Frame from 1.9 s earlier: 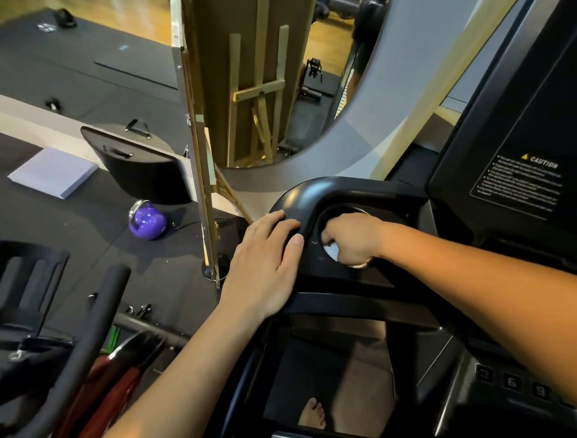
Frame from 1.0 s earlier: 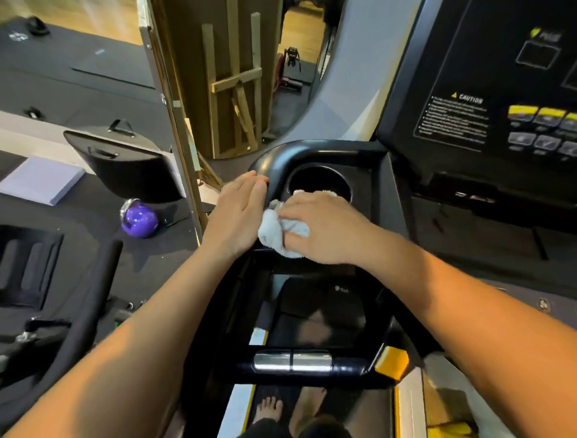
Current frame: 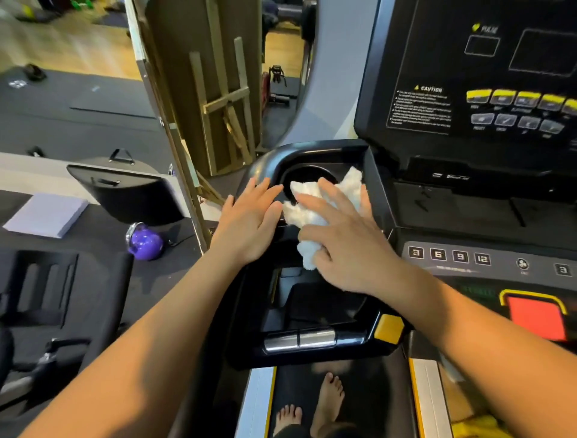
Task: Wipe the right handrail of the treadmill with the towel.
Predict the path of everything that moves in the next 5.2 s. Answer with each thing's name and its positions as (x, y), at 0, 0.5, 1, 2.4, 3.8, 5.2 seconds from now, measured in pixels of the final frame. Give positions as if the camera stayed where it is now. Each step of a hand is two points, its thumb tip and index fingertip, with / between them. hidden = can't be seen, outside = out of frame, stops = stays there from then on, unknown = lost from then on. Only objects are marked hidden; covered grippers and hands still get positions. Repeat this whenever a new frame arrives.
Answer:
white towel: (316, 208) (295, 218) (297, 219) (287, 220) (402, 207) (429, 210)
left hand: (277, 200)/(281, 184) (282, 206)/(282, 219) (267, 195)/(271, 177) (266, 196)/(277, 183) (402, 226)/(400, 195) (431, 208)/(427, 195)
right hand: (318, 252)/(302, 247) (283, 264)/(300, 213) (302, 254)/(302, 229) (295, 252)/(288, 231) (411, 234)/(397, 196) (437, 228)/(420, 216)

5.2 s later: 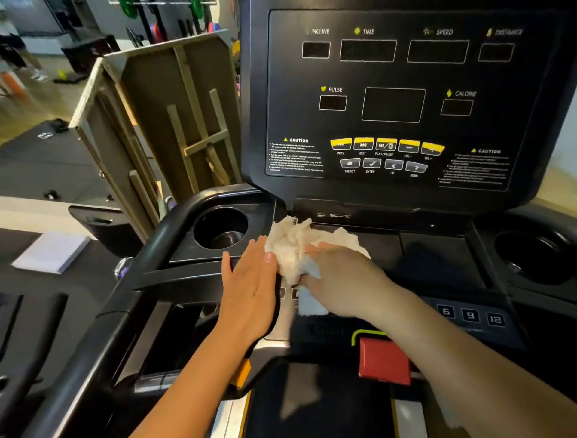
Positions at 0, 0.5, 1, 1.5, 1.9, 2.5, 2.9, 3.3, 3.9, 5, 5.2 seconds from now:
white towel: (299, 251) (312, 241) (332, 247) (316, 233) (326, 232) (327, 233) (332, 234) (348, 238) (368, 247) (429, 250) (448, 246)
left hand: (269, 253)/(287, 238) (257, 260)/(267, 235) (260, 257)/(266, 235) (262, 252)/(270, 234) (243, 249)/(268, 234) (275, 258)/(292, 249) (297, 265)/(285, 231) (297, 268)/(291, 233) (296, 271)/(292, 235) (372, 281)/(355, 246) (373, 281)/(357, 245)
right hand: (301, 268)/(296, 256) (330, 249)/(315, 241) (354, 254)/(332, 248) (326, 246)/(312, 251) (323, 251)/(307, 253) (285, 260)/(277, 248) (302, 265)/(290, 241) (310, 259)/(307, 240) (357, 265)/(347, 252) (402, 276)/(399, 261) (438, 262)/(435, 243)

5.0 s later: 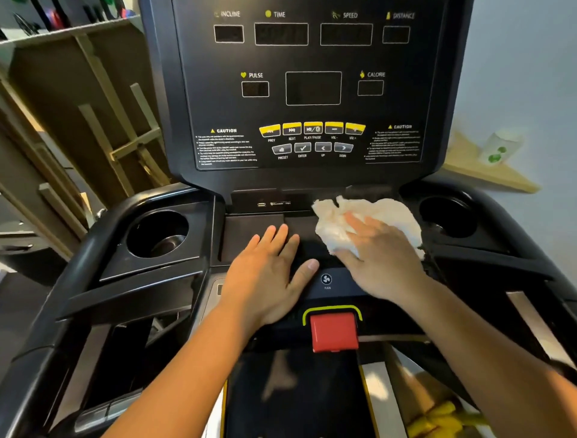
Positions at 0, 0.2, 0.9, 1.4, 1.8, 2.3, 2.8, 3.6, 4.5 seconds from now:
white towel: (362, 223) (378, 217) (385, 233) (394, 228) (406, 230) (391, 217) (390, 216) (425, 234) (415, 221)
left hand: (313, 261)/(297, 230) (314, 261)/(299, 229) (314, 260)/(302, 231) (314, 260)/(301, 234) (314, 258)/(301, 237) (312, 260)/(302, 232) (324, 264)/(315, 232) (429, 256)/(410, 223) (442, 242)/(412, 206)
right hand: (342, 252)/(339, 237) (371, 233)/(368, 216) (374, 237)/(380, 229) (389, 229)/(394, 222) (403, 228)/(410, 227) (387, 208)/(400, 210) (391, 220)/(388, 215) (423, 218)/(424, 219) (409, 220)/(408, 206)

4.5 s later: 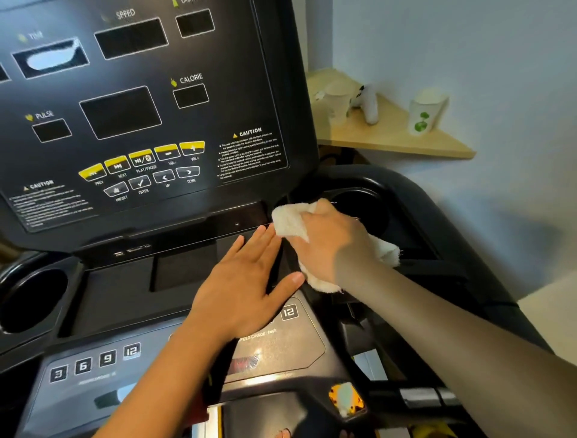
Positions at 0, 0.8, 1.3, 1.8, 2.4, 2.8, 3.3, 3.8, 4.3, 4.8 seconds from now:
white towel: (305, 235) (309, 235) (302, 217) (320, 213) (330, 194) (330, 190) (394, 204) (346, 227) (360, 230) (377, 224)
left hand: (300, 273)/(285, 223) (291, 267)/(287, 224) (294, 277)/(283, 226) (293, 273)/(283, 225) (295, 272)/(284, 224) (328, 267)/(312, 215) (330, 257)/(316, 215) (325, 246)/(316, 209) (321, 244)/(309, 203) (323, 240)/(316, 206)
right hand: (292, 237)/(298, 216) (319, 270)/(300, 241) (303, 237)/(299, 211) (335, 246)/(323, 234) (329, 229)/(311, 199) (319, 227)/(310, 200) (407, 223)/(407, 218) (320, 244)/(321, 252) (323, 252)/(307, 244) (345, 244)/(345, 239)

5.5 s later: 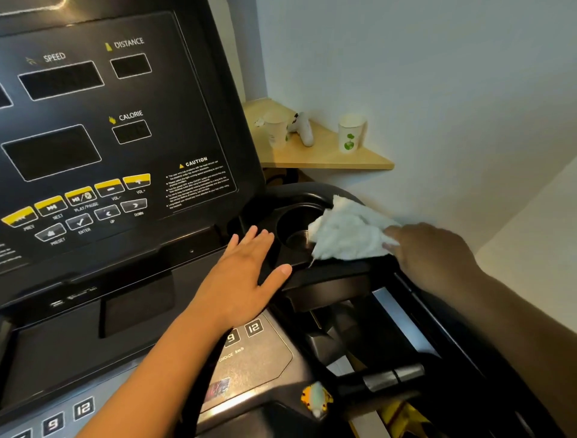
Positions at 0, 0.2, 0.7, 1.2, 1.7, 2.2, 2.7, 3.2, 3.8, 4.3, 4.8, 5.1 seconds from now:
white towel: (350, 232) (347, 230) (342, 221) (307, 231) (306, 234) (289, 224) (299, 242) (323, 252) (306, 250) (317, 245) (324, 247) (328, 251)
left hand: (291, 262)/(277, 226) (301, 278)/(288, 247) (317, 267)/(305, 230) (289, 237)/(288, 226) (281, 232)/(275, 220) (258, 253)/(262, 225) (266, 248)/(267, 218) (301, 280)/(299, 273) (312, 288)/(298, 278) (341, 272)/(307, 257) (356, 263)/(316, 230) (356, 280)/(306, 265)
right hand: (395, 242)/(383, 232) (354, 253)/(356, 243) (337, 240)/(333, 218) (279, 267)/(282, 272) (280, 271)/(289, 281) (276, 257)/(264, 250) (304, 266)/(304, 266) (360, 275)/(338, 259) (323, 297)/(307, 267) (337, 294)/(315, 232) (347, 300)/(324, 245) (369, 304)/(347, 264)

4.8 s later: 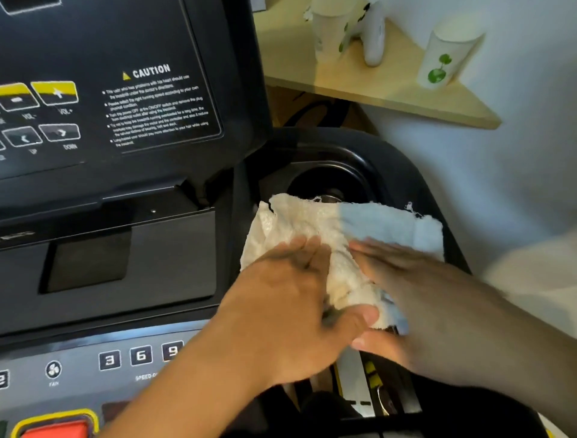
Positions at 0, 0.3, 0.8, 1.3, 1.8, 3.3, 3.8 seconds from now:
white towel: (341, 248) (346, 251) (347, 229) (347, 199) (351, 209) (330, 190) (372, 192)
left hand: (379, 303)/(336, 218) (370, 325)/(309, 261) (374, 282)/(335, 216) (406, 276)/(363, 209) (385, 292)/(355, 221) (323, 255)/(303, 210) (380, 251)/(367, 201)
right hand: (352, 329)/(342, 242) (382, 347)/(370, 271) (362, 294)/(365, 194) (372, 210)/(364, 153) (341, 215)/(382, 158) (345, 171)/(329, 115) (384, 183)/(394, 139)

